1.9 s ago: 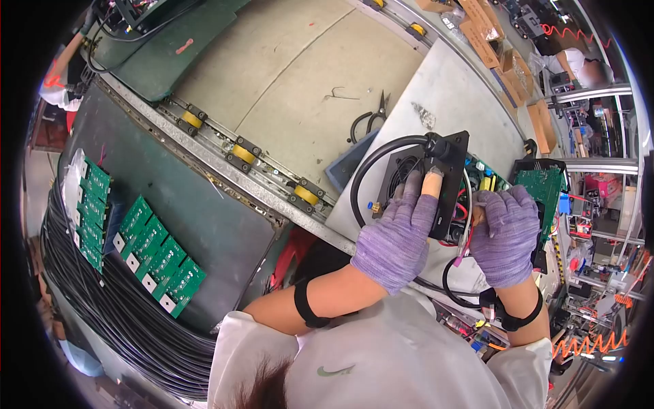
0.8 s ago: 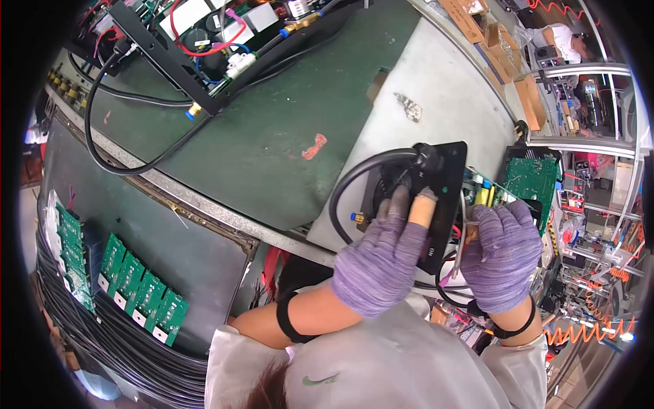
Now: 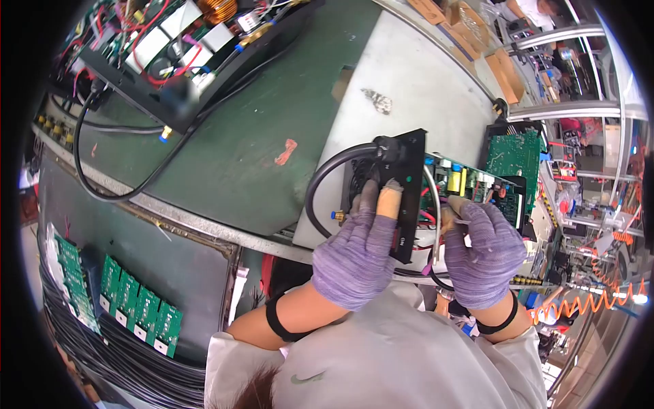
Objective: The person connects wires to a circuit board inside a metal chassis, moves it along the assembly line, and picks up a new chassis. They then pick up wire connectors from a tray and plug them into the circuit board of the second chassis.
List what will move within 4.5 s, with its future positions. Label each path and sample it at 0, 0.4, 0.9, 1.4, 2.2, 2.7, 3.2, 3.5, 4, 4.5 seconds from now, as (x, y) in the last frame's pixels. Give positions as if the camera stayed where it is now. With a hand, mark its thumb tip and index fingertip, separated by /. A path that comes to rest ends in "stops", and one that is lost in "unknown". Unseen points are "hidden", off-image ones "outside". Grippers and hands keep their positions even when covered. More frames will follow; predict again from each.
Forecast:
black chassis with circuit boards and wires: (445, 196) (443, 195) (462, 205) (482, 217) (470, 206) (464, 206) (464, 206) (464, 206) (476, 211) (491, 221)
left hand: (377, 238)/(388, 178) (386, 239)/(384, 182) (388, 243)/(384, 189) (451, 237)/(473, 210) (443, 221)/(430, 184) (394, 252)/(397, 265) (402, 260)/(402, 250) (390, 261)/(381, 256) (397, 244)/(379, 222) (396, 244)/(391, 226)
right hand: (456, 221)/(459, 200) (452, 217)/(450, 199) (462, 242)/(465, 221) (500, 211)/(495, 195) (433, 261)/(434, 243) (433, 255)/(433, 241) (425, 256)/(425, 242) (422, 246)/(422, 231) (424, 246)/(421, 228) (408, 244)/(409, 232)

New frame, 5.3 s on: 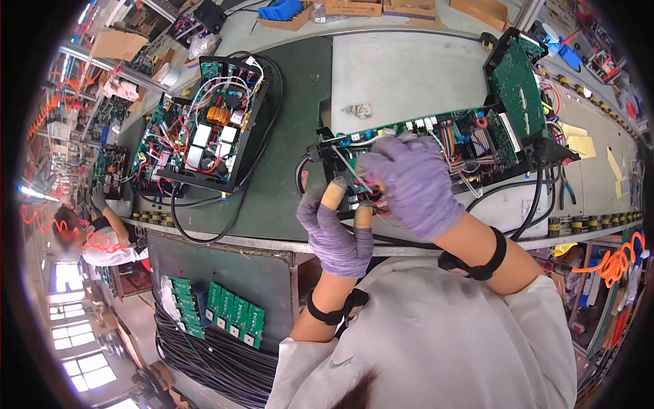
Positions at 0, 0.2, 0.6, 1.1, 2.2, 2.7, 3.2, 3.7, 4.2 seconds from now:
black chassis with circuit boards and wires: (434, 153) (434, 153) (434, 153) (412, 150) (427, 153) (438, 153) stops
left hand: (365, 207)/(337, 182) (369, 208)/(359, 194) (360, 207)/(358, 193) (356, 200)/(351, 176) (376, 214)/(320, 162) (365, 211)/(333, 184) (363, 212)/(329, 185) (362, 214)/(325, 181) (362, 210)/(339, 191)
right hand: (375, 179)/(367, 165) (392, 188)/(376, 178) (392, 193)/(385, 183) (379, 178)/(374, 162) (383, 194)/(375, 173) (374, 193)/(377, 177) (378, 190)/(379, 179) (376, 185)/(374, 171) (373, 187)/(369, 169)

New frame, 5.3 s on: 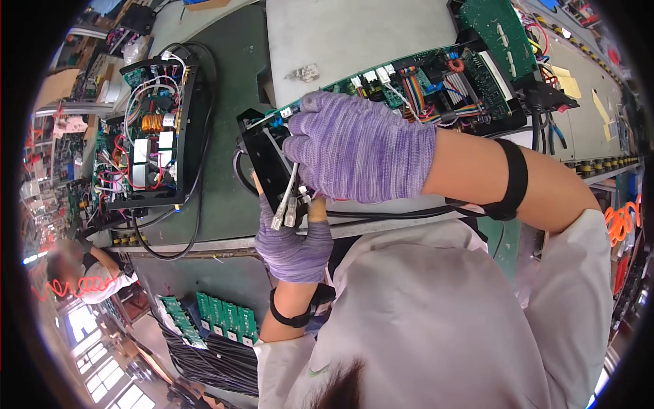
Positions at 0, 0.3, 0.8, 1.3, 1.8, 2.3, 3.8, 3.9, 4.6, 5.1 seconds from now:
black chassis with circuit boards and wires: (386, 115) (388, 116) (368, 125) (368, 125) (368, 125) (368, 125) (372, 122) stops
left hand: (318, 194)/(294, 181) (321, 195)/(293, 186) (304, 215)/(247, 185) (366, 236)/(338, 212) (321, 219)/(302, 202) (338, 218)/(304, 204) (323, 202)/(268, 194) (322, 204)/(269, 194) (318, 203)/(257, 199) (281, 179)/(255, 186)
right hand: (322, 171)/(311, 153) (322, 172)/(321, 158) (369, 171)/(364, 153) (350, 208)/(320, 180) (345, 195)/(316, 179) (347, 206)/(323, 194) (335, 189)/(336, 179) (337, 188)/(340, 178) (353, 207)/(342, 193) (344, 181)/(325, 167)

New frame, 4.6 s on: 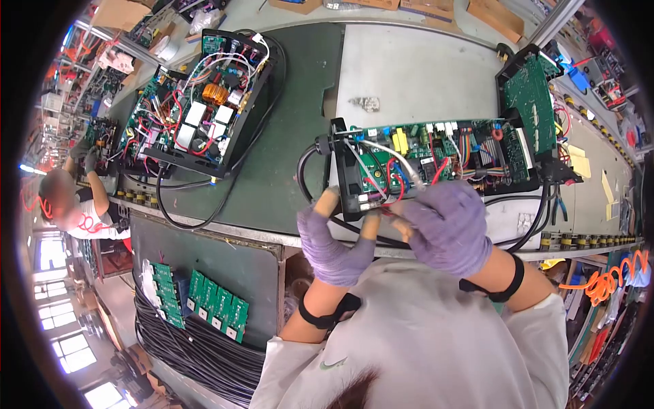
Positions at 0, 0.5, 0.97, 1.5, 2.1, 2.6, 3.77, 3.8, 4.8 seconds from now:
black chassis with circuit boards and wires: (434, 162) (434, 162) (434, 162) (432, 160) (428, 163) (434, 160) (411, 159) stops
left hand: (369, 213)/(329, 192) (361, 181)/(336, 180) (374, 211)/(359, 189) (377, 215)/(334, 177) (377, 212)/(332, 175) (377, 214)/(335, 182) (368, 197)/(348, 176) (366, 196)/(348, 177) (367, 206)/(344, 183)
right hand: (406, 220)/(404, 205) (405, 198)/(398, 182) (399, 196)/(387, 177) (397, 197)/(399, 187) (403, 193)/(388, 183) (394, 203)/(385, 188) (537, 219)/(548, 209) (536, 220)/(547, 208) (551, 187)/(556, 199)

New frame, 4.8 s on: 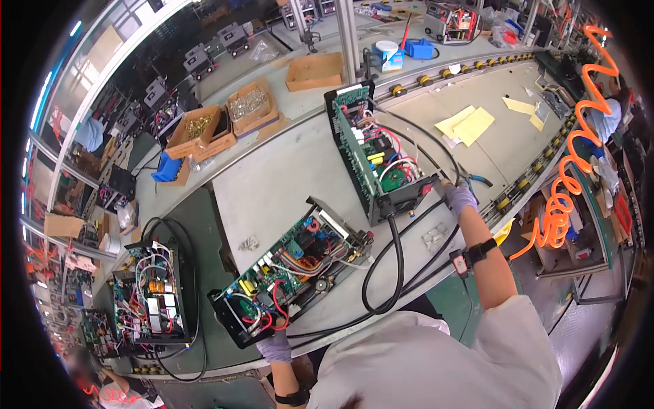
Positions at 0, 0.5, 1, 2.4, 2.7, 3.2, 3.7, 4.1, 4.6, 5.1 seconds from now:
black chassis with circuit boards and wires: (291, 272) (292, 272) (307, 262) (302, 265) (307, 269) (305, 272) (307, 272) (306, 269) (303, 268) (294, 250)
black chassis with green circuit board: (376, 153) (376, 153) (376, 153) (376, 147) (326, 160) (333, 149) (333, 149) (333, 149) (333, 148) (322, 151)
left hand: (283, 319)/(261, 311) (286, 318)/(260, 306) (312, 312)/(287, 302) (292, 307)/(280, 298) (291, 309)/(280, 300) (290, 312)/(280, 303) (292, 312)/(286, 306) (286, 310)/(285, 302) (286, 308)/(281, 301) (270, 274)/(268, 264)
right hand: (442, 183)/(460, 182) (419, 237)/(427, 218) (428, 212)/(433, 205) (415, 169)/(431, 153) (378, 164)/(365, 134) (408, 111)/(413, 112) (410, 157)/(421, 146) (417, 162)/(421, 152) (406, 159)/(396, 146) (399, 151)/(395, 136)

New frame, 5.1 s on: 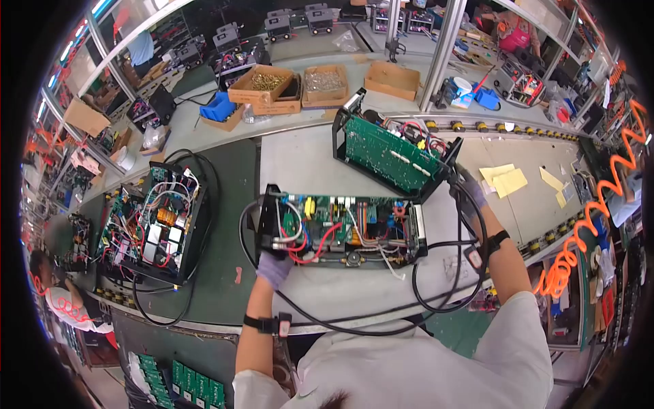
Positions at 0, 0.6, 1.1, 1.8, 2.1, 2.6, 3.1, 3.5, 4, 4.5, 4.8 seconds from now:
white conveyor pallet board: (368, 220) (352, 230) (360, 228) (367, 214) (367, 229) (366, 231) (400, 213) (439, 204) (439, 208) (426, 210) (401, 222)
small blue plastic tray: hidden hidden hidden (263, 275) (263, 275) (263, 275) (263, 275) (288, 248) (274, 247) stops
short wire with white connectors: hidden hidden hidden hidden hidden hidden hidden (324, 237) (325, 237) (319, 243) (302, 257)
left hand: (294, 246)/(296, 236) (270, 298)/(245, 281) (284, 297)/(267, 273) (330, 287)/(305, 264) (296, 286)/(269, 266) (295, 288)/(271, 275) (343, 283)/(313, 264) (300, 267)/(299, 258) (326, 258)/(329, 248) (310, 255)/(309, 243) (291, 267)/(295, 248)
right hand: (451, 179)/(451, 165) (502, 229)/(497, 223) (420, 293)/(452, 273) (457, 261)/(482, 250) (457, 268)/(480, 254) (454, 267)/(480, 251) (474, 264)/(503, 261) (498, 254)/(522, 251) (498, 256)/(521, 252) (482, 261)/(503, 258) (457, 268)/(484, 264)

